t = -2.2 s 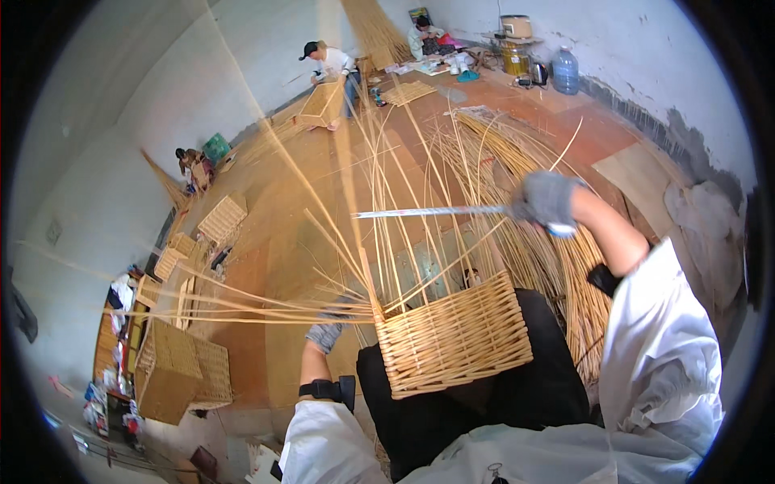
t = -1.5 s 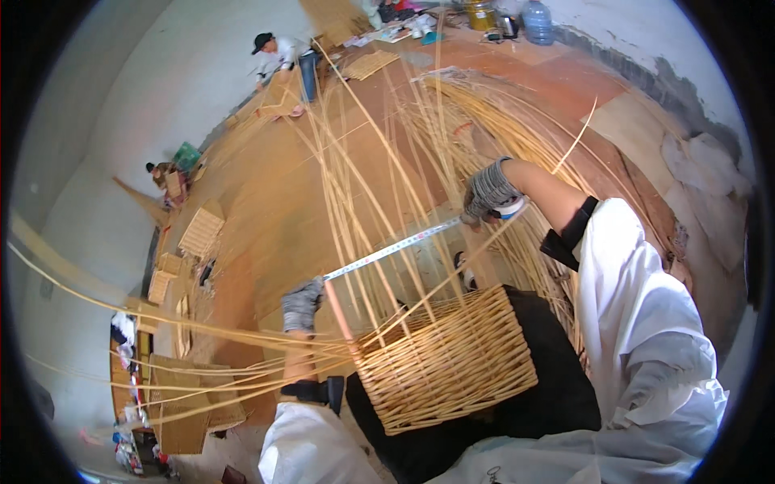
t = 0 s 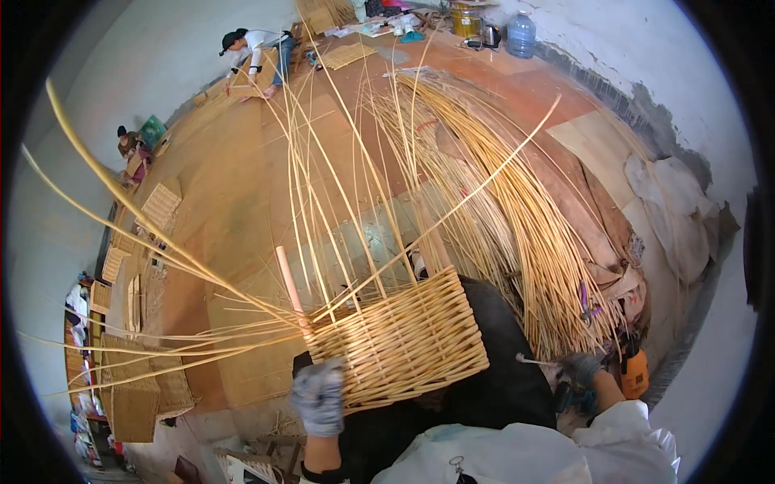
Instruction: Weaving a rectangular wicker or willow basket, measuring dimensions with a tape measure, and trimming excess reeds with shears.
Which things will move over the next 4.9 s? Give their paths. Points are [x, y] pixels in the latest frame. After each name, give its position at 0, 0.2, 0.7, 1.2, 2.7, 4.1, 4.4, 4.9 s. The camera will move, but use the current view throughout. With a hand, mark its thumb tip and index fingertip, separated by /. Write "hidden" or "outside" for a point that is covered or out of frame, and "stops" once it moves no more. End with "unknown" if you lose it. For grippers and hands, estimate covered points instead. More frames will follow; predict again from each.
partly woven wicker basket: [397, 340] [399, 339] [387, 344] [397, 336] [395, 265] [406, 263] [426, 304] [406, 319]
left hand: [339, 371]/[335, 365] [421, 329]/[424, 309] [464, 314]/[448, 281] [275, 295]/[290, 295] [336, 195]/[351, 212] [303, 159]/[340, 179] [282, 260]/[301, 269] [329, 312]/[328, 300]
right hand: [561, 359]/[562, 356] [525, 304]/[524, 303] [462, 269]/[457, 272] [430, 229]/[429, 232] [417, 96]/[435, 106] [439, 83]/[452, 100] [445, 170]/[452, 180] [415, 268]/[416, 258]

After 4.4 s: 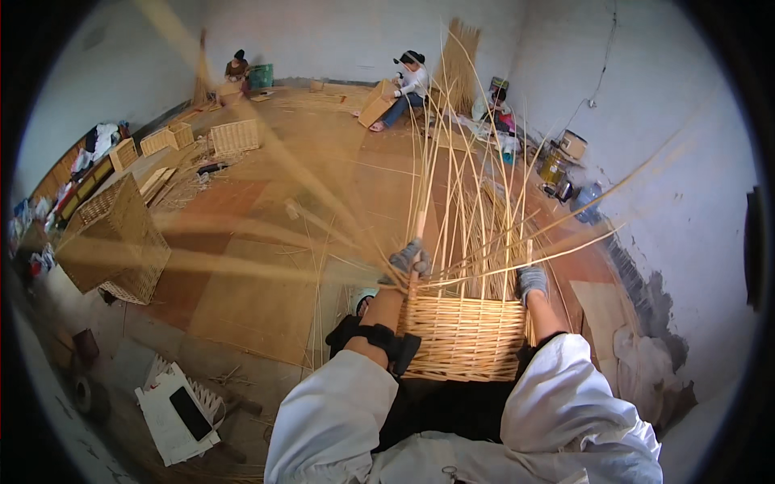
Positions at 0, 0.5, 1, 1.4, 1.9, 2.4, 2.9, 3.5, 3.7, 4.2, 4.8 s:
partly woven wicker basket: [465, 335] [445, 339] [441, 336] [442, 334] [442, 334] [446, 333] [450, 337] [440, 340] [437, 334] [436, 338] [440, 329]
left hand: [412, 241]/[416, 256] [387, 306]/[386, 298] [408, 317]/[395, 304] [411, 316]/[397, 300] [399, 295]/[400, 291] [419, 312]/[408, 296] [420, 315]/[405, 298] [422, 311]/[417, 295] [422, 287]/[421, 269] [449, 322]/[429, 306] [494, 331]/[478, 299]
right hand: [513, 260]/[512, 269] [474, 305]/[474, 302] [423, 266]/[427, 257] [400, 297]/[406, 290] [391, 292]/[400, 290] [448, 283]/[447, 284] [442, 296]/[437, 291] [465, 294]/[460, 296] [469, 298]/[464, 297] [502, 287]/[497, 283] [503, 285]/[499, 280]

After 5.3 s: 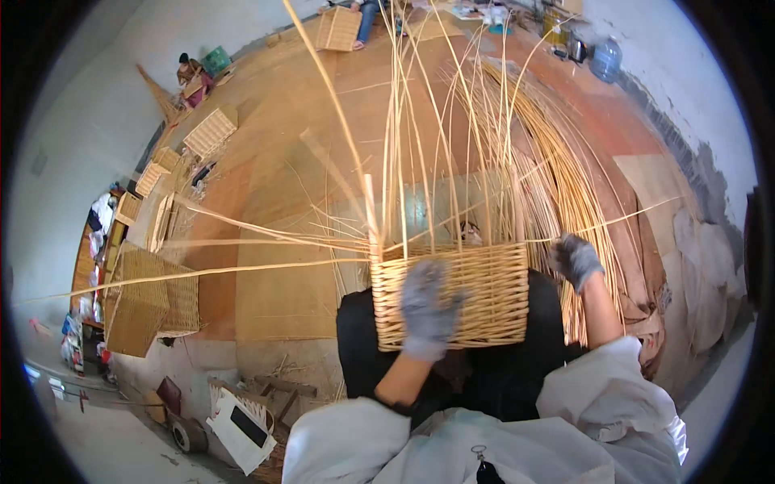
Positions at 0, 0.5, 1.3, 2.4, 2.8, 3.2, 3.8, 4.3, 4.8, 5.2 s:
left hand: [460, 289]/[442, 260] [391, 279]/[382, 255] [435, 286]/[415, 256] [397, 276]/[378, 267] [381, 281]/[374, 276] [386, 269]/[374, 255] [388, 265]/[375, 263] [471, 276]/[437, 251] [523, 276]/[487, 242] [555, 249]/[551, 247]
right hand: [547, 233]/[545, 234] [387, 262]/[392, 254] [463, 208]/[464, 199] [477, 251]/[474, 233] [342, 281]/[346, 268] [438, 244]/[434, 242] [482, 227]/[479, 222] [473, 192]/[472, 183] [529, 197]/[527, 185] [521, 215]/[518, 203]

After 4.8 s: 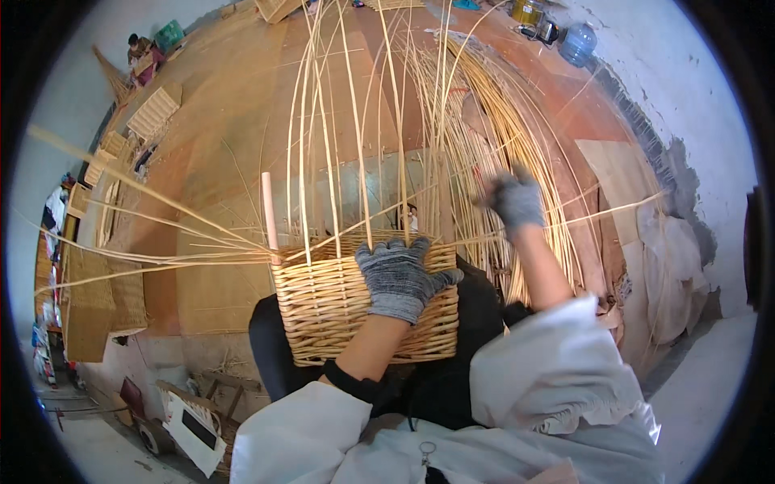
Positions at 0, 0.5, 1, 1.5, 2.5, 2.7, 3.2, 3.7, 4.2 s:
partly woven wicker basket: [366, 301] [369, 301] [380, 294] [372, 297] [361, 298] [369, 298] [383, 300] [376, 300] [375, 298]
left hand: [458, 281]/[417, 238] [498, 252]/[494, 248] [400, 165]/[398, 158] [412, 240]/[397, 218] [323, 284]/[301, 263] [322, 287]/[302, 265] [318, 280]/[298, 265] [332, 236]/[316, 232] [339, 244]/[323, 244]
right hand: [469, 187]/[468, 172] [456, 211]/[454, 195] [424, 246]/[434, 235] [441, 226]/[457, 226] [306, 180]/[306, 178] [392, 223]/[385, 217] [321, 213]/[320, 212] [364, 239]/[357, 233] [359, 181]/[360, 162]

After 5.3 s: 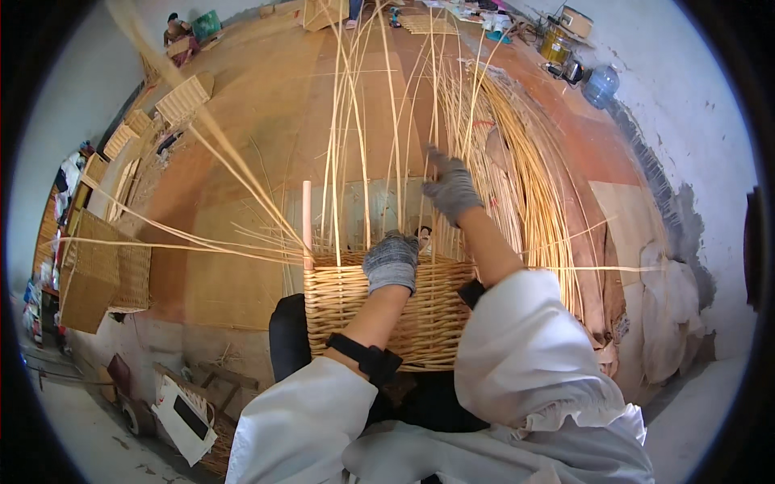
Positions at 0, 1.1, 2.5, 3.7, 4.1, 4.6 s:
partly woven wicker basket: [387, 312] [383, 310] [398, 330] [384, 326] [384, 329] [393, 329]
left hand: [411, 240]/[397, 248] [474, 291]/[453, 264] [341, 299]/[326, 281] [328, 301]/[315, 284] [343, 307]/[328, 284] [369, 297]/[348, 269]
right hand: [442, 188]/[437, 161] [496, 254]/[496, 251] [399, 304]/[411, 277] [351, 253]/[355, 253] [363, 260]/[359, 253] [441, 262]/[435, 250]

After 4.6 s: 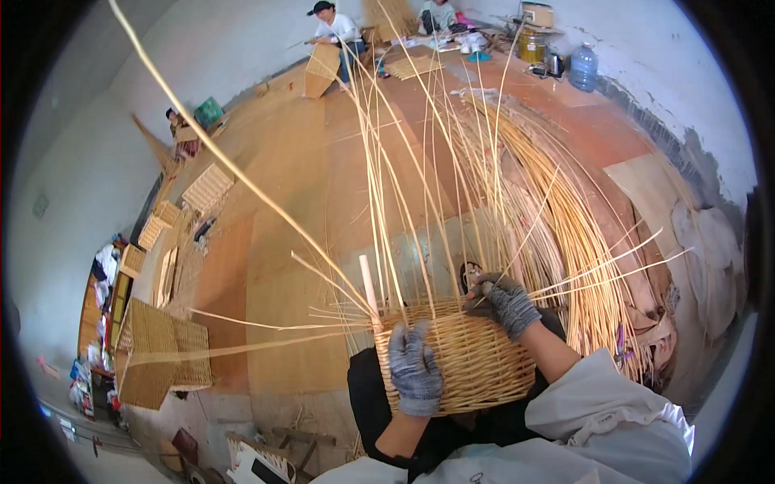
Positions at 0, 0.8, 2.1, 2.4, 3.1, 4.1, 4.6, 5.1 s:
partly woven wicker basket: [458, 358] [442, 358] [461, 359] [456, 357] [455, 358] [456, 346] [452, 356] [458, 360]
left hand: [431, 336]/[408, 316] [473, 335]/[438, 307] [399, 336]/[393, 320] [405, 342]/[394, 321] [457, 343]/[426, 311] [379, 343]/[366, 332] [407, 341]/[389, 326] [455, 331]/[428, 307]
right hand: [487, 291]/[479, 282] [455, 254]/[450, 237] [386, 328]/[383, 323] [458, 300]/[461, 298] [473, 258]/[474, 243] [334, 357]/[337, 348] [398, 298]/[403, 293] [458, 284]/[458, 274]

